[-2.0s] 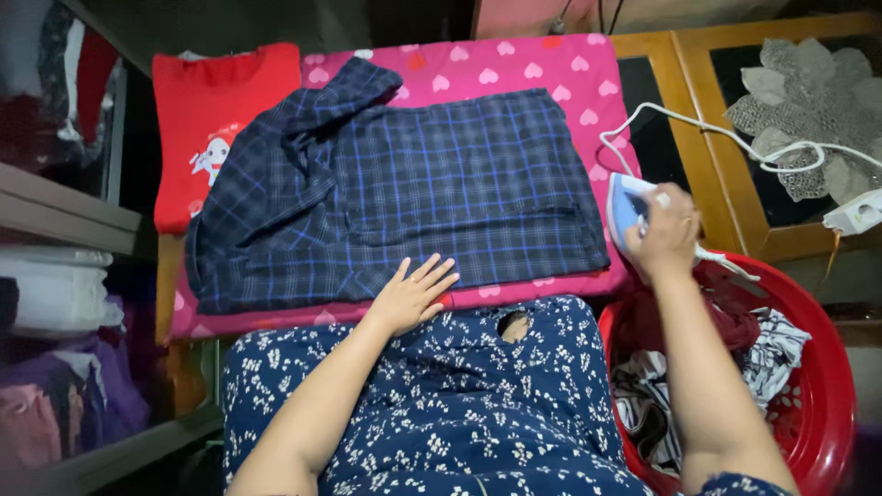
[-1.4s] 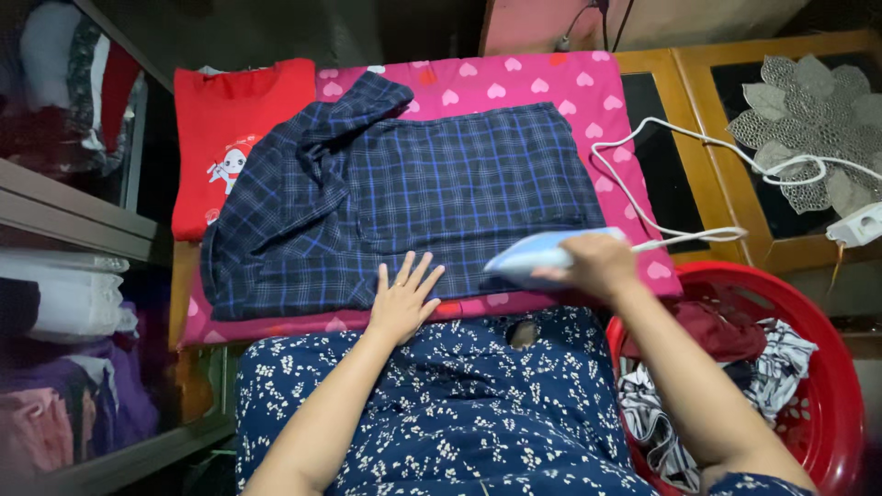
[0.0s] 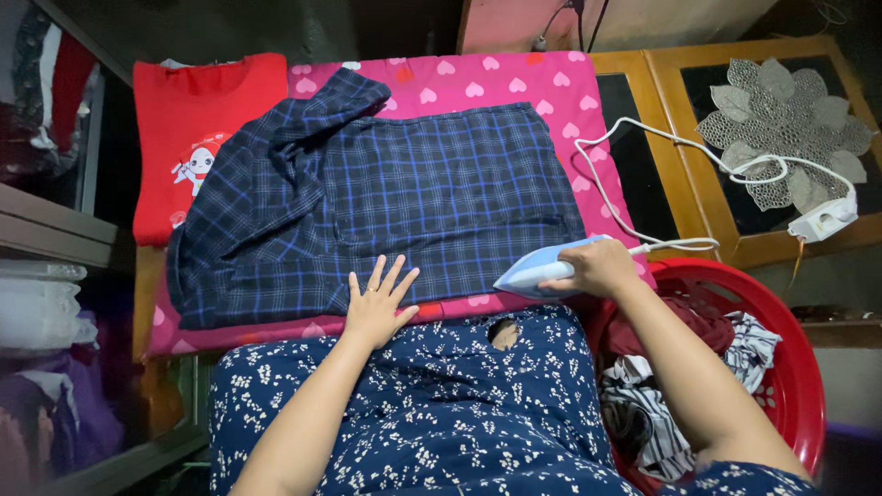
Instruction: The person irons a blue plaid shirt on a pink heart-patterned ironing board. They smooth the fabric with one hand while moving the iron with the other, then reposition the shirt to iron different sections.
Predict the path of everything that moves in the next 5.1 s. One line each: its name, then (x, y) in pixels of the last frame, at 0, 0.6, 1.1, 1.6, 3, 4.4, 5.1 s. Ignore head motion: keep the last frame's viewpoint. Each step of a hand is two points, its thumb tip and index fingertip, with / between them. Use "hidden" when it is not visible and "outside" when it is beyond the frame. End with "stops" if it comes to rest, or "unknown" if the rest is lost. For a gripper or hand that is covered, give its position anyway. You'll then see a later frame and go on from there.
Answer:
blue and white iron: (554, 270) (553, 250) (515, 246) (458, 254) (393, 302) (497, 269) (550, 254)
left hand: (415, 311)/(416, 270) (415, 311)/(414, 270) (364, 311)/(358, 266) (317, 307)/(299, 269) (319, 311)/(314, 276) (367, 295)/(375, 265) (385, 294)/(383, 258)
right hand: (542, 287)/(566, 266) (543, 257)/(568, 237) (499, 250)/(529, 232) (440, 261)/(469, 240) (376, 297)/(398, 280) (476, 275)/(509, 255) (534, 259)/(567, 242)

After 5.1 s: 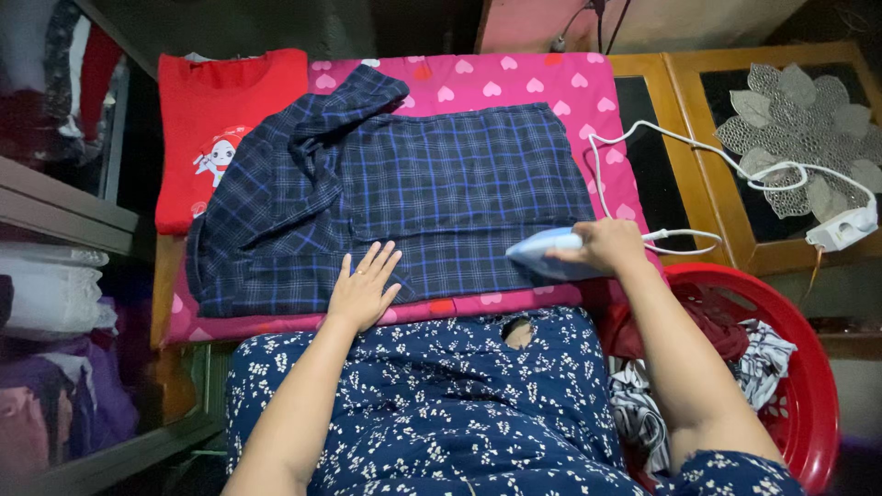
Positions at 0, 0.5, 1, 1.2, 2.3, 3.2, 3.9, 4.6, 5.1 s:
blue and white iron: (565, 254) (481, 268) (368, 281) (324, 289) (347, 276) (404, 276) (482, 256) (550, 244) (555, 212)
left hand: (398, 288)/(397, 252) (279, 282)/(269, 255) (214, 295)/(211, 298) (214, 297)/(211, 300) (236, 297)/(229, 279) (342, 272)/(349, 240) (346, 271)/(355, 241) (435, 288)/(431, 248) (428, 281)/(423, 243)
right hand: (549, 258)/(582, 242) (464, 276)/(491, 253) (356, 292)/(385, 256) (309, 291)/(344, 267) (331, 284)/(359, 259) (391, 286)/(415, 269) (471, 266)/(495, 250) (530, 248)/(568, 240) (541, 215)/(575, 209)

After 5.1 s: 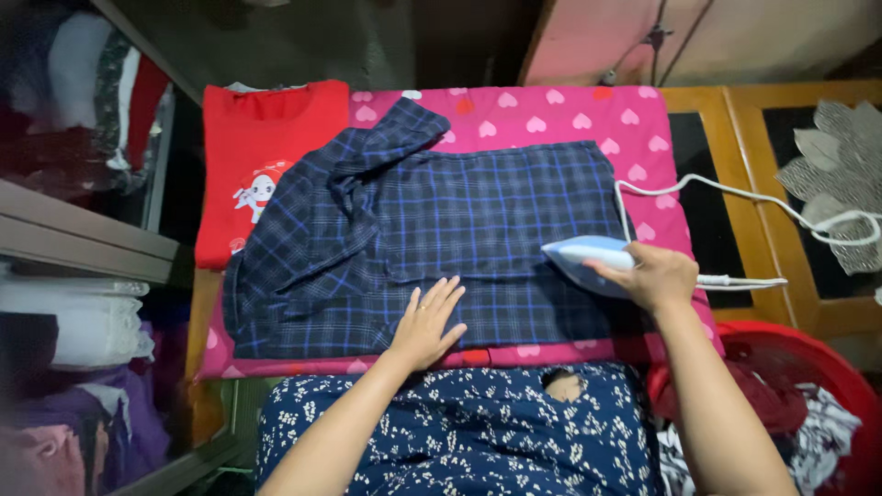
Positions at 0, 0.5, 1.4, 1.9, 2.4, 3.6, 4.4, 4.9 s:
blue and white iron: (606, 266) (581, 214) stops
left hand: (464, 329)/(460, 287) (375, 222)/(349, 196) (356, 272)/(334, 263) (360, 293)/(339, 275) (355, 291)/(354, 275) (336, 296)/(327, 280) (314, 351)/(332, 335) (398, 317)/(411, 288)
right hand: (590, 266)/(627, 260) (510, 211)/(520, 170) (393, 234)/(376, 220) (553, 244)/(537, 220) (549, 348)/(548, 312) (566, 337)/(547, 310) (625, 324)/(609, 313) (564, 323)/(547, 289)

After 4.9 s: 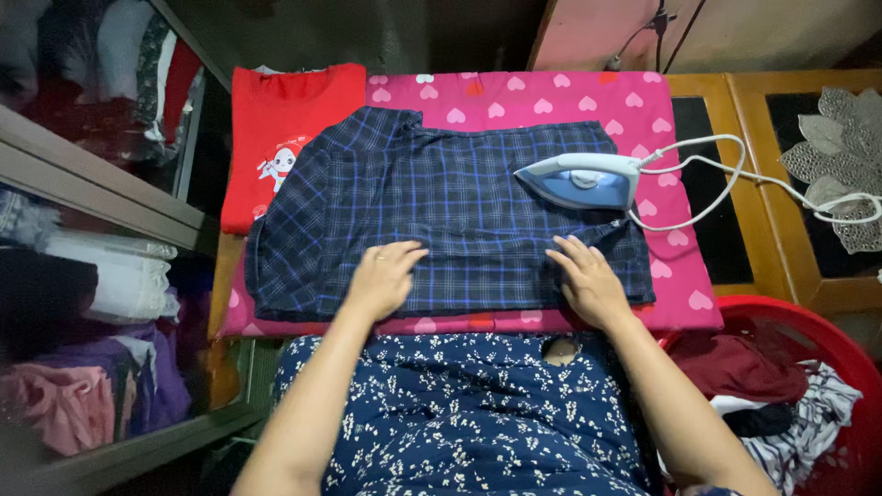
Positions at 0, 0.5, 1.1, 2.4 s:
blue and white iron: (583, 180) (583, 180) (554, 243) (562, 291)
left hand: (410, 275)/(423, 249) (438, 285)/(429, 241) (332, 292)/(322, 277) (308, 297)/(310, 287)
right hand: (566, 286)/(551, 252) (571, 228)/(587, 189) (538, 257)/(567, 231) (538, 287)/(574, 276)

